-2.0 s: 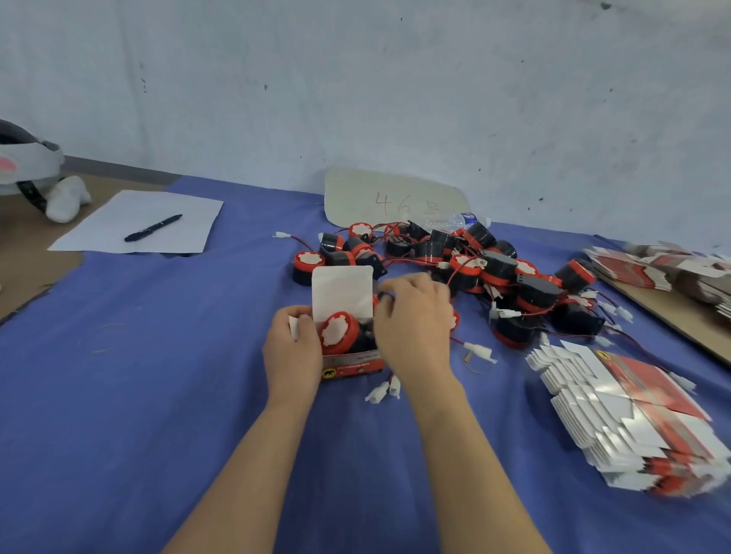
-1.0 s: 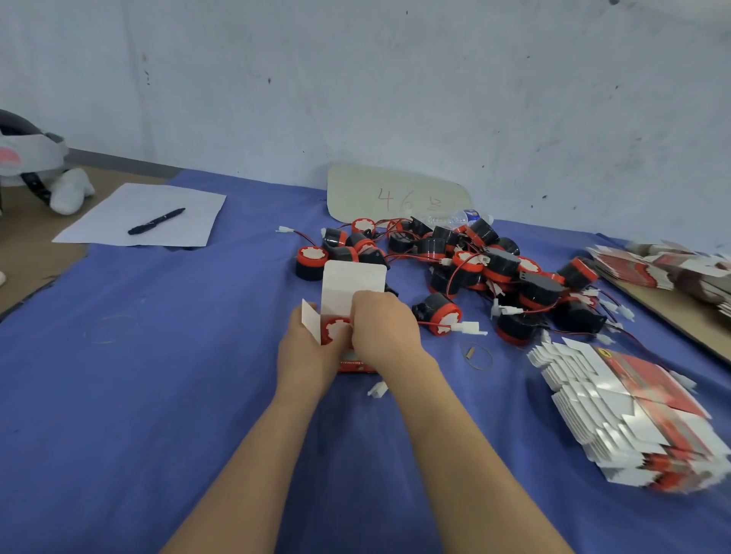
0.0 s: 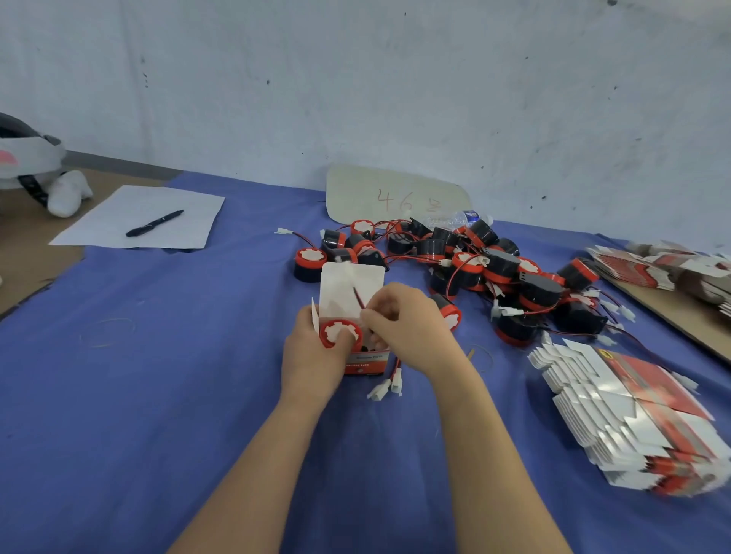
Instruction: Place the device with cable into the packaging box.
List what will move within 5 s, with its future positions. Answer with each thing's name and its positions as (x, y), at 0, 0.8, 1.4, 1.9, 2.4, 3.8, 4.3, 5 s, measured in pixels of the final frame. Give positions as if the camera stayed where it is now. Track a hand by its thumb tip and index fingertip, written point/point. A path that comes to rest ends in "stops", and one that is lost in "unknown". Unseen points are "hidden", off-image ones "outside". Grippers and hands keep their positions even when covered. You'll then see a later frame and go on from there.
right hand: (367, 313)/(365, 308) (389, 308)/(403, 316) (372, 332)/(366, 342) (360, 322)/(342, 317) (373, 319)/(355, 315) (383, 328)/(368, 328) (372, 343)/(363, 335) (360, 338)/(370, 347)

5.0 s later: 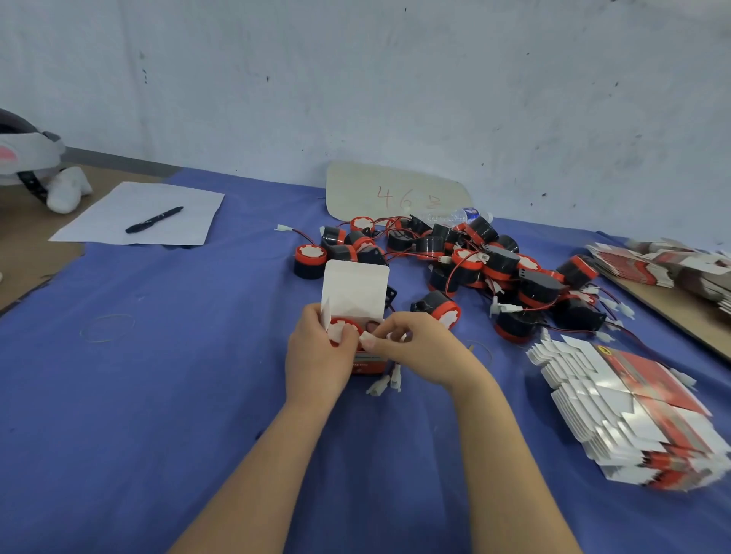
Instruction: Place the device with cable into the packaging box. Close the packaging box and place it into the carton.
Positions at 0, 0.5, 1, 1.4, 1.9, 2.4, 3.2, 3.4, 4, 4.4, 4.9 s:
left hand: (346, 320)/(333, 309) (347, 320)/(335, 308) (346, 323)/(335, 311) (347, 320)/(334, 310) (351, 315)/(343, 311) (337, 325)/(335, 283) (341, 324)/(347, 296) (341, 325)/(333, 275) (337, 323)/(364, 308) (336, 328)/(367, 312) (341, 319)/(365, 304)
right hand: (361, 334)/(371, 343) (371, 318)/(396, 343) (374, 333)/(384, 330) (391, 315)/(380, 314) (376, 327)/(369, 335) (437, 312)/(428, 293) (402, 303)/(387, 321) (373, 324)/(386, 294) (377, 342)/(367, 313) (381, 322)/(363, 314) (380, 322)/(372, 303)

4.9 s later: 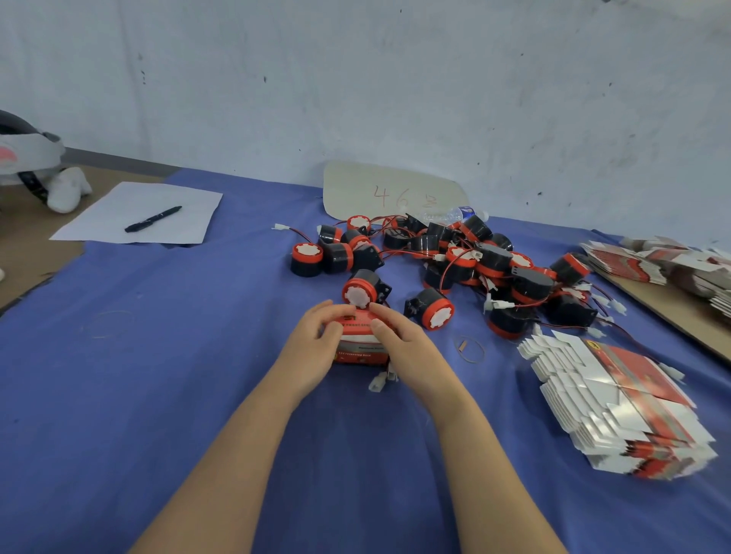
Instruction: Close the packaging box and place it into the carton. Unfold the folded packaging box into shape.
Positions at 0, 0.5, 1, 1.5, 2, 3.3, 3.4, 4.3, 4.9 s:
red and white packaging box: (360, 337) (362, 335) (355, 334) (624, 274) hidden hidden hidden hidden hidden
red and white packaging box: hidden hidden hidden hidden hidden (600, 271) (559, 267) (332, 274) (357, 304)
left hand: (335, 315)/(358, 301) (339, 317)/(331, 289) (349, 324)/(319, 302) (599, 239)/(584, 221) unknown
right hand: (373, 318)/(366, 299) (382, 318)/(380, 297) (377, 326)/(373, 311) (687, 282)/(696, 247) unknown

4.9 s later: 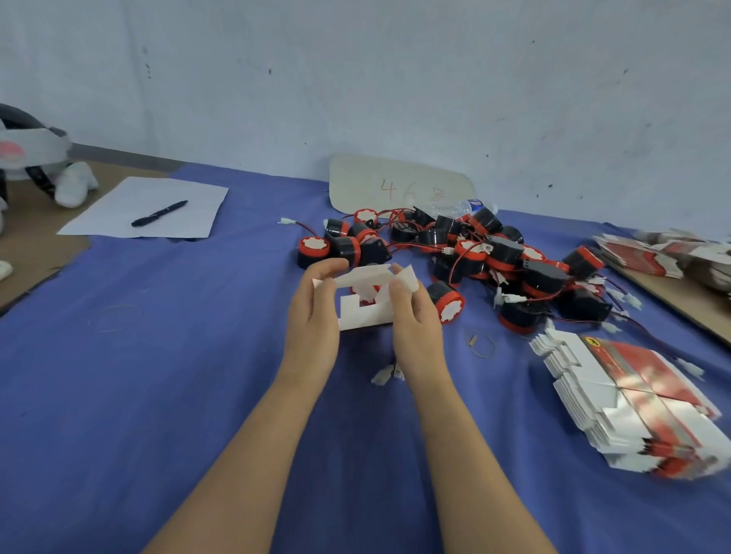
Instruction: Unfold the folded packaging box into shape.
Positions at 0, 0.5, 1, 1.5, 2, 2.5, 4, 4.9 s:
red and white packaging box: (365, 297) (376, 307) (351, 303) (352, 309) (359, 308) (363, 310) (347, 338) (360, 330)
left hand: (328, 280)/(351, 262) (359, 285)/(353, 249) (327, 291)/(321, 256) (330, 290)/(342, 258) (330, 293)/(354, 270) (330, 276)/(355, 269) (316, 310)/(332, 304) (357, 290)/(360, 285)
right hand: (392, 283)/(385, 263) (397, 296)/(386, 270) (359, 286)/(360, 254) (353, 302)/(341, 289) (357, 304)/(363, 281) (361, 299)/(361, 282) (355, 289)/(364, 290) (370, 293)/(376, 328)

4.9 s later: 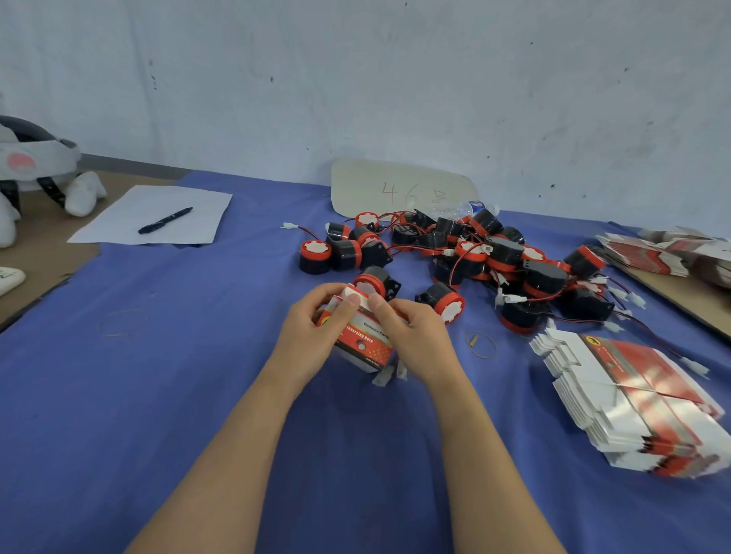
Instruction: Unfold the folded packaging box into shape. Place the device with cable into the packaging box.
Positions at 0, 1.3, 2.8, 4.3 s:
red and white packaging box: (360, 331) (332, 274) (379, 320) (377, 326)
red and black wired buzzer: (443, 303) (439, 300) hidden (418, 280)
left hand: (356, 292)/(359, 287) (311, 265)/(315, 266) (318, 325)/(338, 303) (381, 355)/(362, 322)
right hand: (370, 295)/(376, 329) (425, 296)/(462, 289) (413, 291)/(419, 320) (392, 283)/(415, 256)

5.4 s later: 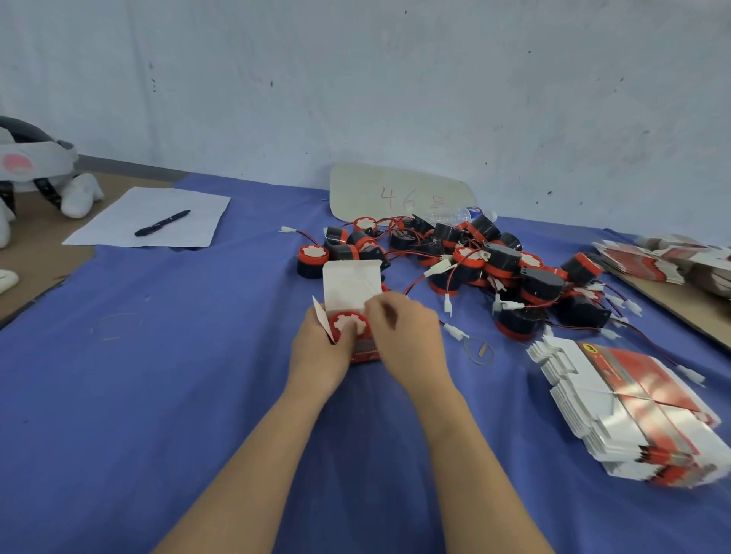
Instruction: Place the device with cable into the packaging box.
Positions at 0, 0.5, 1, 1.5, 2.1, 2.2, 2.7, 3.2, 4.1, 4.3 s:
left hand: (351, 312)/(342, 308) (345, 317)/(342, 309) (336, 318)/(335, 312) (337, 317)/(335, 307) stops
right hand: (375, 300)/(371, 320) (387, 275)/(381, 275) (389, 319)/(378, 284) (385, 310)/(368, 300) (360, 312)/(368, 332) (362, 312)/(365, 314) (385, 316)/(373, 313) (378, 312)/(378, 318) (373, 314)/(369, 324) (375, 316)/(391, 346)

